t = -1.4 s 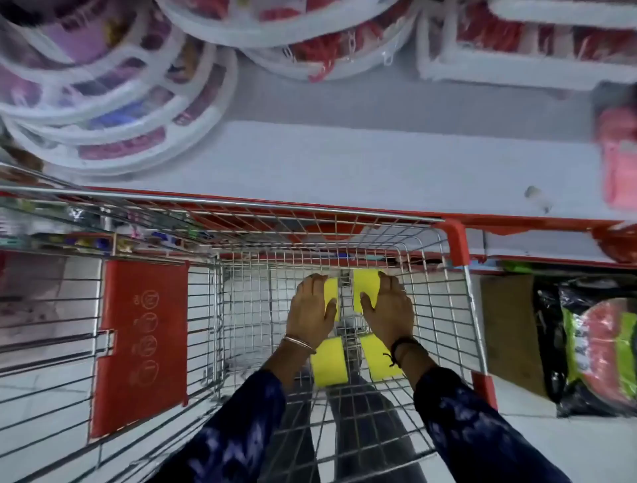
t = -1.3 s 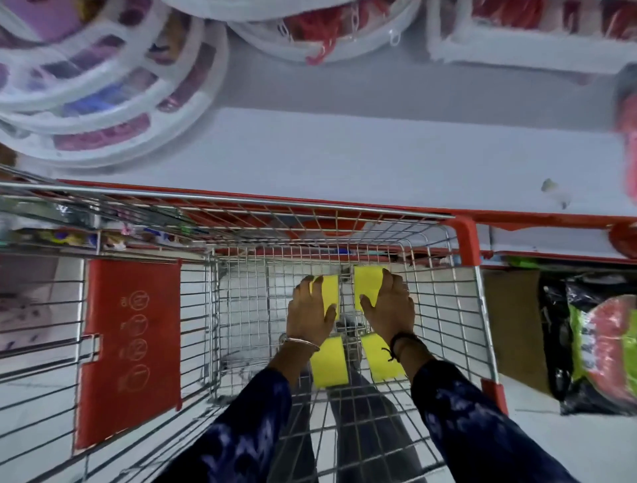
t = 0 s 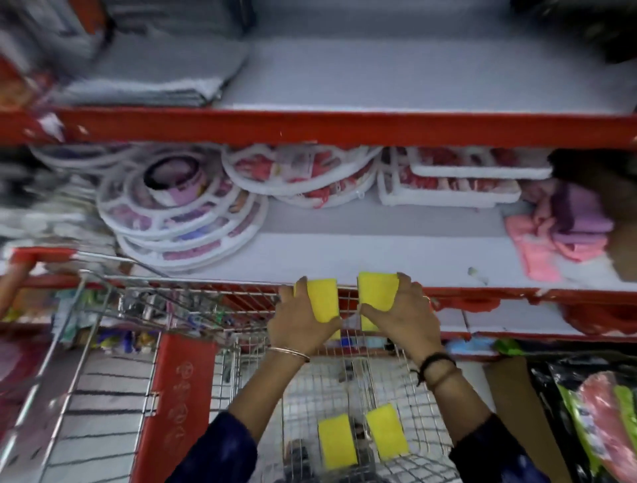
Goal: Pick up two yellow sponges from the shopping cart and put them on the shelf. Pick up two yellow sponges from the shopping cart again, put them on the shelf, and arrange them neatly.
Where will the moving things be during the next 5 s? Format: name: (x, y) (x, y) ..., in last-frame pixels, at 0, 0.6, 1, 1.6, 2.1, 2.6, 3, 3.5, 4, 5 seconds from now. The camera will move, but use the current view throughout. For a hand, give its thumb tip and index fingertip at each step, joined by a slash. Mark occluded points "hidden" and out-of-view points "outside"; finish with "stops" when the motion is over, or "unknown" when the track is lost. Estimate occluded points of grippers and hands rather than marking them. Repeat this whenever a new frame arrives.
yellow sponge: (322, 303) (320, 114) (309, 68) (301, 83) stops
yellow sponge: (378, 298) (401, 116) (365, 68) (364, 82) stops
yellow sponge: (337, 441) (337, 441) (337, 441) (337, 441) (337, 441) (337, 441) (341, 438) (340, 414) (337, 347) (426, 72)
yellow sponge: (387, 431) (387, 431) (387, 431) (387, 431) (387, 431) (387, 431) (380, 429) (379, 402) (391, 334) (503, 69)
left hand: (344, 319)/(304, 277) (347, 117)/(296, 75) (335, 64)/(286, 34) (329, 44)/(299, 35) (340, 302)/(325, 283) (341, 420)/(320, 403) (357, 437)/(326, 414) (357, 412)/(325, 388) (357, 337)/(308, 302) (469, 41)/(403, 8)
right hand: (359, 305)/(397, 273) (377, 111)/(424, 83) (340, 60)/(389, 41) (353, 66)/(389, 40) (378, 316)/(387, 301) (371, 413)/(387, 389) (366, 430)/(388, 404) (364, 399)/(390, 370) (372, 324)/(408, 300) (480, 38)/(514, 37)

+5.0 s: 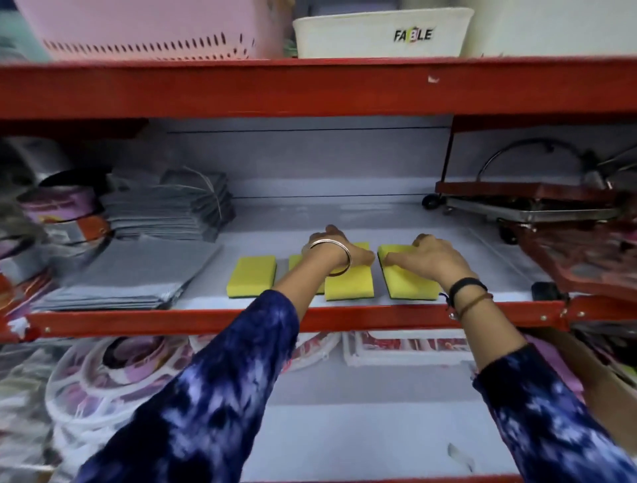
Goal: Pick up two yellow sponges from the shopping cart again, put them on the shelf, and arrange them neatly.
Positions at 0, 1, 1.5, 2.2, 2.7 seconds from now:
yellow sponge: (252, 276) (252, 276) (252, 276) (255, 277) (274, 287)
yellow sponge: (302, 271) (302, 271) (302, 271) (305, 274) (311, 287)
yellow sponge: (348, 274) (363, 286) (365, 286) (356, 288) (356, 288)
yellow sponge: (407, 272) (408, 284) stops
left hand: (375, 254)/(328, 227) (364, 288)/(356, 274) (369, 291)/(360, 277) (253, 275)/(263, 259) (271, 294)/(279, 276)
right hand: (382, 254)/(413, 245) (402, 284)/(409, 268) (402, 290)/(409, 274) (308, 273)/(308, 261) (314, 291)/(314, 276)

